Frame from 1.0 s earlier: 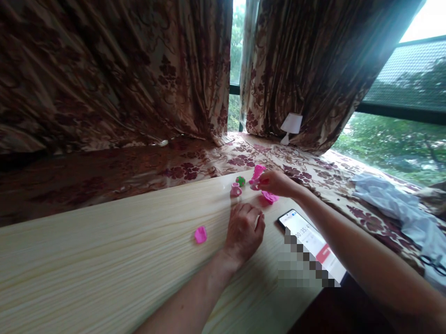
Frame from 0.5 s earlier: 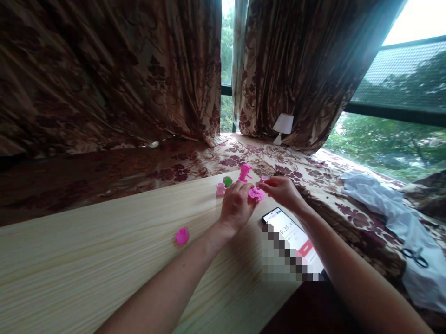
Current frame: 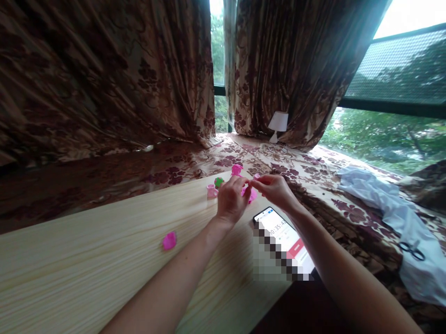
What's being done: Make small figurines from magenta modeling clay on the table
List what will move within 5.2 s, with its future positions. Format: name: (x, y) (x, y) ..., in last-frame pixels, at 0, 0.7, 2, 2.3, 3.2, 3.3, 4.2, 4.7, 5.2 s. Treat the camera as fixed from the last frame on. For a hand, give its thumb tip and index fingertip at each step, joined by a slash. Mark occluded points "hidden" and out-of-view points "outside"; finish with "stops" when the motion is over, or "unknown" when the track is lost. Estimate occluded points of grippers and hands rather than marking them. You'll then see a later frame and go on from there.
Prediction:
small pale pink plastic mold: (249, 185) (248, 191) (245, 192) (240, 186) (238, 187) stops
left hand: (254, 186)/(250, 184) (240, 192)/(240, 189) (243, 195)/(247, 188) (236, 186)/(239, 185) (236, 184)/(233, 187) (236, 185)/(234, 187) (237, 185)/(236, 185) (231, 182)/(232, 179) (231, 189)/(231, 185)
right hand: (252, 182)/(254, 187) (250, 186)/(251, 186) (258, 189)/(255, 187) (246, 191)/(243, 186) (251, 208)/(244, 202) (250, 206)/(245, 204) (249, 192)/(245, 184) (255, 192)/(250, 186) (255, 192)/(249, 188)

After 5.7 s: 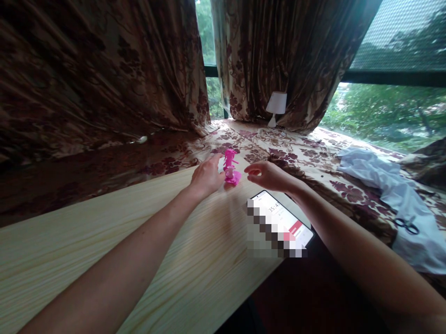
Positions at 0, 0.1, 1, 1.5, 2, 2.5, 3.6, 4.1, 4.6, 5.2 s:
small pale pink plastic mold: (229, 173) (229, 173) (229, 173) (229, 173) (229, 173) (229, 173) (229, 173) (229, 173) (229, 173) (211, 165)
flattened magenta clay piece: (233, 178) (233, 178) (233, 178) (233, 178) (233, 178) (233, 178) (233, 178) (231, 178) (233, 176) (220, 166)
left hand: (229, 170)/(224, 157) (231, 171)/(225, 155) (231, 172)/(229, 154) (228, 172)/(224, 153) (224, 171)/(225, 154) (197, 211)/(202, 196) (215, 203)/(222, 190) (225, 174)/(224, 169) (231, 176)/(231, 176) (215, 165)/(215, 168)
right hand: (250, 177)/(244, 174) (250, 177)/(244, 174) (251, 179)/(246, 175) (251, 178)/(245, 176) (251, 178)/(246, 175) (257, 171)/(252, 168) (240, 172)/(230, 161) (234, 181)/(235, 167) (233, 181)/(231, 174) (226, 166)/(231, 155)

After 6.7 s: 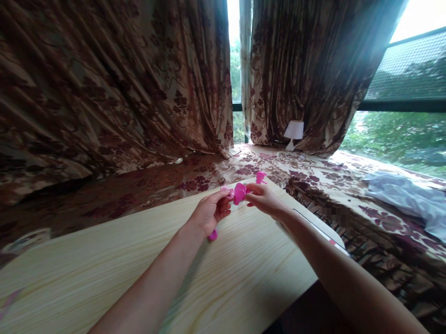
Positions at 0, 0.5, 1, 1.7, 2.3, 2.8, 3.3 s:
small pale pink plastic mold: (228, 192) (230, 190) (232, 190) (235, 204) (249, 219) stops
flattened magenta clay piece: (239, 193) (240, 193) (243, 193) (255, 185) (251, 183) (226, 186) (222, 190)
left hand: (230, 192)/(231, 194) (234, 191)/(233, 193) (236, 190)/(235, 193) (241, 208)/(237, 209) (248, 191)/(251, 192) (224, 190)/(223, 189) (222, 191)/(223, 192)
right hand: (243, 196)/(238, 195) (242, 199)/(239, 198) (242, 200)/(240, 199) (256, 188)/(251, 189) (255, 187)/(248, 186) (236, 196)/(229, 178) (227, 190)/(221, 185)

